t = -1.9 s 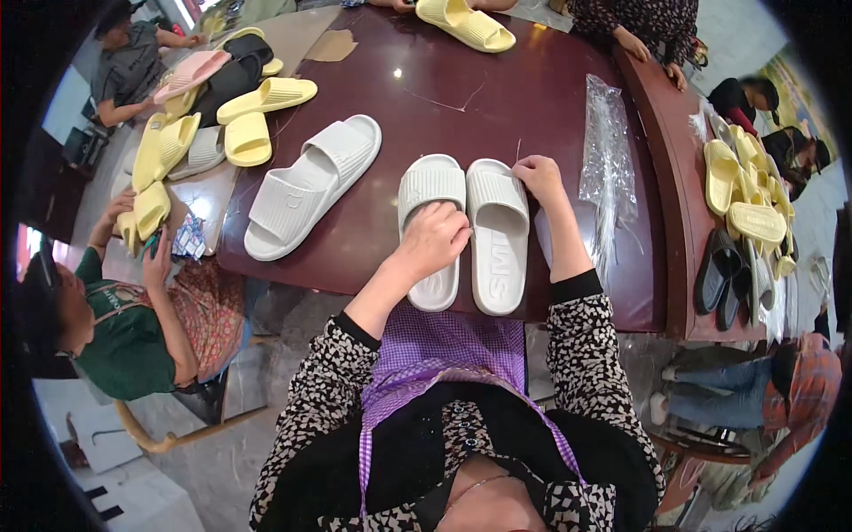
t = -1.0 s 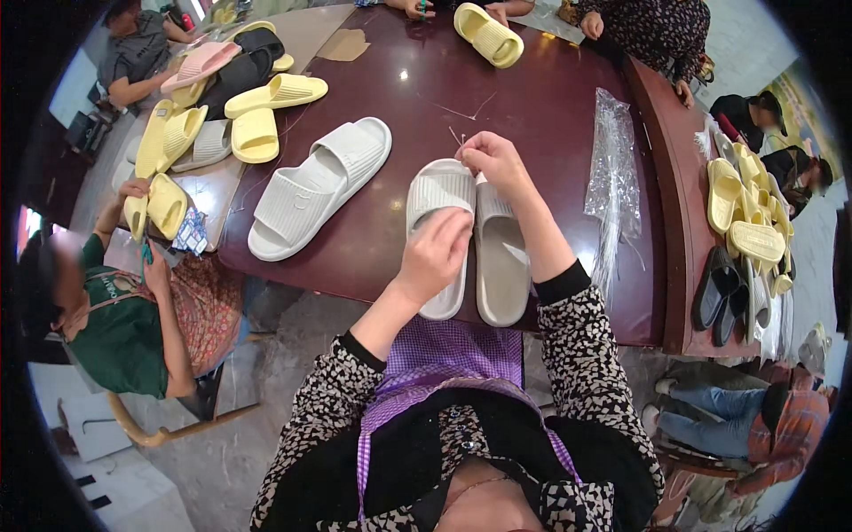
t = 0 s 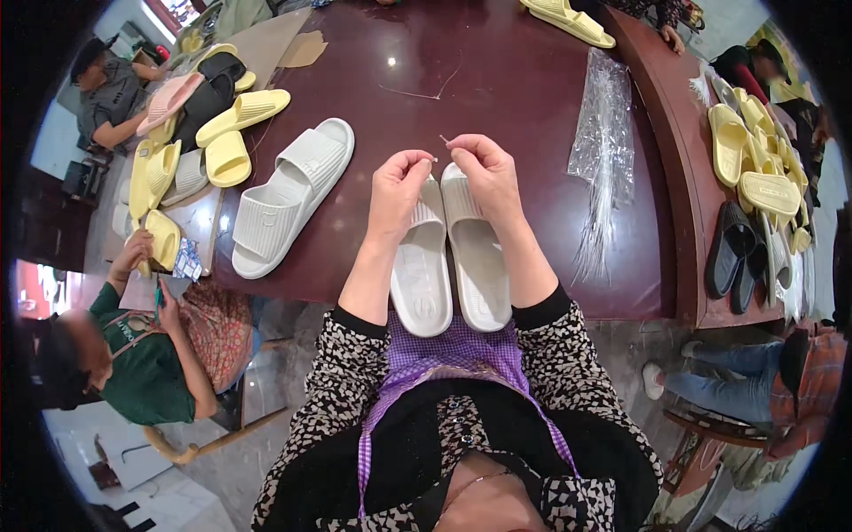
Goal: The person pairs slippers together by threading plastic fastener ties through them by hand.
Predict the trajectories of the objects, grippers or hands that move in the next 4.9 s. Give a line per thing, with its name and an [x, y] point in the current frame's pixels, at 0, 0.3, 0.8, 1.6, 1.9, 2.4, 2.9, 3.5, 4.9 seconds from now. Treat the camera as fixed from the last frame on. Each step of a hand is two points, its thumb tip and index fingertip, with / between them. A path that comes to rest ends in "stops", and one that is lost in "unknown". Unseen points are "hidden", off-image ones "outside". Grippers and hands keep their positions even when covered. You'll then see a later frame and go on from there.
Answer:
light gray slipper: [421, 253] [421, 253] [421, 253] [421, 253] [421, 253] [451, 246] [749, 128] [729, 152] [729, 152]
light gray slipper: [478, 253] [478, 253] [478, 253] [478, 253] [477, 243] [514, 228] [787, 164] [758, 179] [758, 179]
light gray slipper: [272, 221] [272, 221] [272, 221] [272, 221] [272, 221] [272, 221] [272, 221] [274, 224] [393, 212]
thin plastic fastener tie: [442, 146] [435, 161] [435, 170] [431, 160] hidden hidden hidden hidden hidden
left hand: [426, 161]/[431, 159] [420, 162]/[425, 163] [420, 167]/[426, 168] [418, 161]/[424, 157] [361, 202]/[362, 192] [368, 243]/[369, 231] [352, 246]/[350, 234] [253, 267]/[255, 260] [343, 129]/[346, 114]
right hand: [457, 153]/[451, 148] [451, 163]/[446, 160] [449, 170]/[445, 167] [453, 160]/[450, 157] [476, 236]/[477, 226] [472, 230]/[489, 233] [751, 111]/[760, 117] [483, 250]/[474, 245] [504, 148]/[503, 146]

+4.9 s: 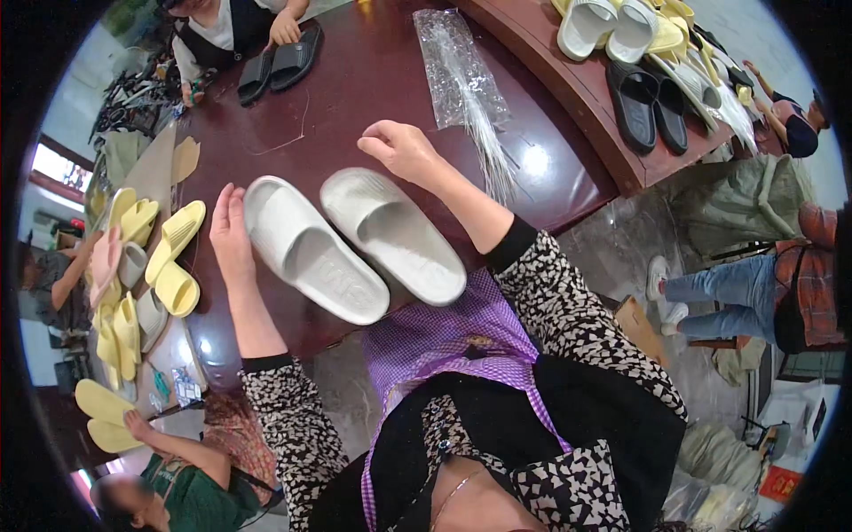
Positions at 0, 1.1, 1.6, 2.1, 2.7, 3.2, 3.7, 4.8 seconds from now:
thin plastic fastener tie: hidden hidden hidden hidden [437, 148] [408, 155] [385, 178] [388, 182]
left hand: [236, 204]/[235, 190] [343, 273]/[335, 253] [408, 236]/[405, 219] [479, 171]/[484, 162] [468, 161]/[476, 161] [434, 180]/[440, 176] [418, 197]/[424, 191] [325, 235]/[336, 219]
right hand: [370, 144]/[372, 142] [505, 122]/[504, 124] [490, 161]/[493, 167] [492, 173]/[495, 181] [480, 146]/[484, 141] [488, 138]/[490, 135] [493, 137]/[491, 127] [499, 136]/[498, 127]

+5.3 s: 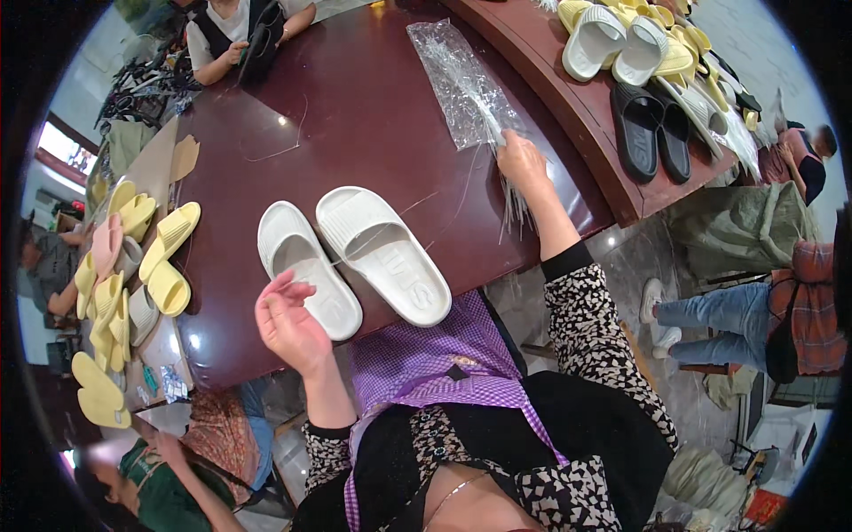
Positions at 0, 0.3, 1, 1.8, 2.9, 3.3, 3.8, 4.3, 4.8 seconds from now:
light gray slipper: [306, 267] [306, 267] [306, 267] [306, 267] [306, 267] [306, 267] [306, 267] [306, 271] [323, 272]
thin plastic fastener tie: [341, 261] [321, 281] [279, 325] [420, 283] [374, 278] [372, 188] [356, 183] [339, 178] [307, 186]
left hand: [268, 294]/[279, 279] [202, 335]/[208, 321] [180, 344]/[179, 325] [405, 299]/[414, 293] [367, 308]/[363, 317] [372, 278]/[366, 286] [375, 278]/[370, 285] [339, 263]/[333, 260] [348, 259]/[346, 254]
right hand: [507, 146]/[509, 140] [526, 139]/[529, 127] [528, 180]/[534, 180] [481, 199]/[474, 200] [402, 232]/[405, 224] [380, 177]/[387, 173] [366, 184]/[374, 167] [345, 138]/[347, 149] [301, 175]/[304, 176]

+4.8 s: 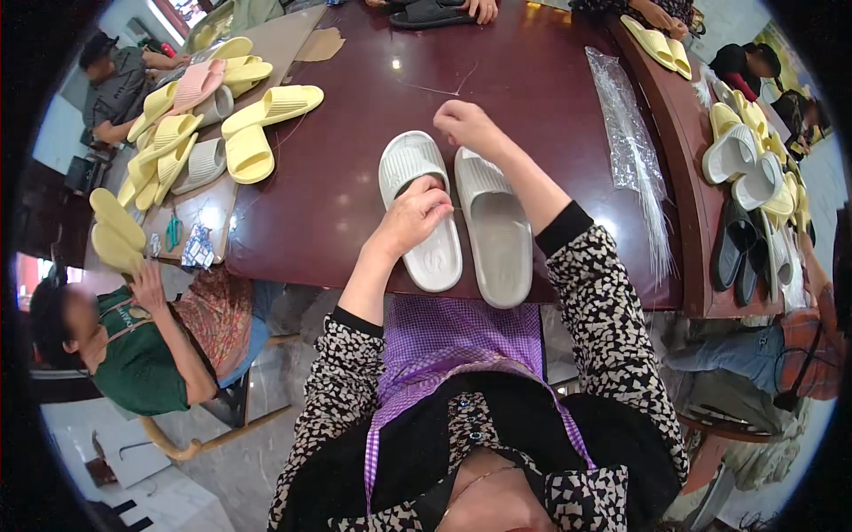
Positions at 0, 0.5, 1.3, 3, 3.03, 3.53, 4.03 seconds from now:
light gray slipper: [421, 207] [444, 222] [444, 219] [433, 211] stops
thin plastic fastener tie: [441, 130] hidden hidden [469, 128] [471, 126] [474, 127] [469, 135]
left hand: [446, 208]/[446, 204] [470, 221]/[469, 215] [467, 211]/[467, 206] [457, 135]/[458, 135] [458, 134]/[460, 135] [468, 128]/[472, 128] [463, 131]/[467, 135]
right hand: [438, 119]/[438, 122] [435, 140]/[434, 143] [426, 144]/[424, 144] [486, 126]/[479, 127] [487, 127]/[479, 128] [483, 131]/[479, 127] [476, 137]/[472, 133]

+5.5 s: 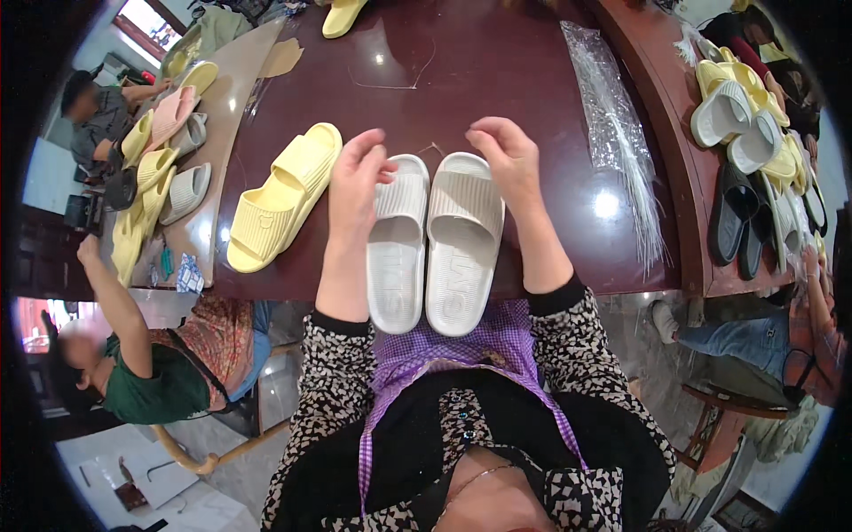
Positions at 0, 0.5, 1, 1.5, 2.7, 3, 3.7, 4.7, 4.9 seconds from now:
light gray slipper: [398, 243] [398, 223] [475, 211] [721, 126] [690, 154] [668, 151] stops
light gray slipper: [463, 242] [467, 224] [526, 163] [758, 162] [751, 194] [717, 183] stops
yellow slipper: [264, 222] [264, 222] [264, 222] [264, 222] [277, 212] [317, 202] [372, 225] [394, 199] [394, 199]
yellow slipper: [307, 160] [307, 160] [307, 160] [307, 160] [307, 160] [389, 130] [513, 172] [455, 194] [455, 194]
left hand: [383, 148]/[387, 139] [357, 173]/[361, 170] [356, 173]/[363, 170] [355, 174]/[361, 171] [259, 239]/[258, 228] [291, 235]/[291, 219] [295, 238]/[292, 218] [361, 171]/[358, 156] [402, 179]/[399, 161]
right hand: [475, 138]/[474, 133] [426, 230]/[451, 223] [496, 176]/[505, 173] [747, 138]/[758, 143] [719, 164]/[728, 151] [527, 162]/[523, 137] [571, 154]/[557, 150] [621, 245]/[629, 245] [608, 263]/[611, 263]

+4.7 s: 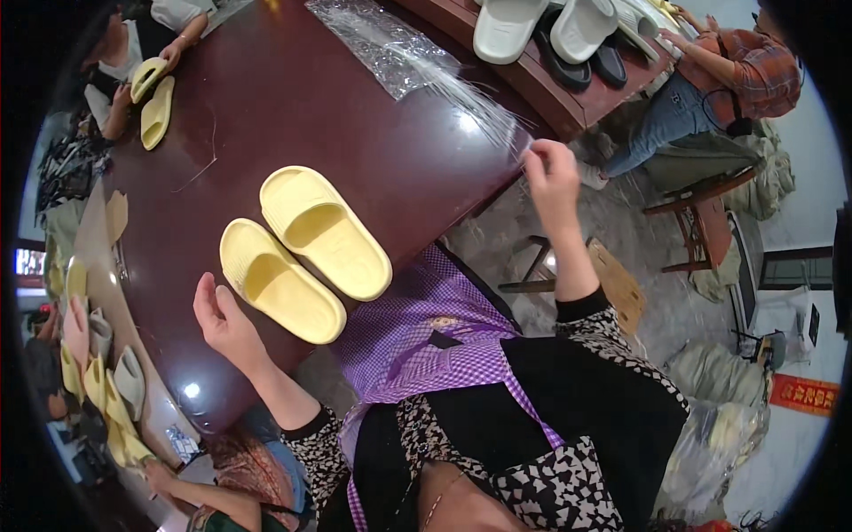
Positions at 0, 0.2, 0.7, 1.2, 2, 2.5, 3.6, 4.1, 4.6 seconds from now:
clear bag of plastic ties: [406, 56] [406, 56] [406, 56] [384, 45] [374, 51] stops
thin plastic fastener tie: [516, 149] [512, 161] [443, 180] [406, 228] [225, 327] [341, 252] [311, 213] [278, 158] [214, 242]
left hand: [219, 288]/[206, 275] [252, 269]/[238, 253] [448, 218]/[457, 200] [403, 232]/[406, 220] [256, 294]/[260, 273] [338, 282]/[343, 274] [309, 272]/[308, 278] [303, 265]/[299, 264] [292, 269]/[285, 265]
right hand: [528, 153]/[536, 147] [527, 179]/[530, 176] [480, 229]/[474, 237] [452, 99]/[456, 87] [398, 136]/[392, 122] [347, 174]/[336, 179] [328, 221]/[329, 211] [291, 155]/[300, 153] [228, 235]/[234, 231]

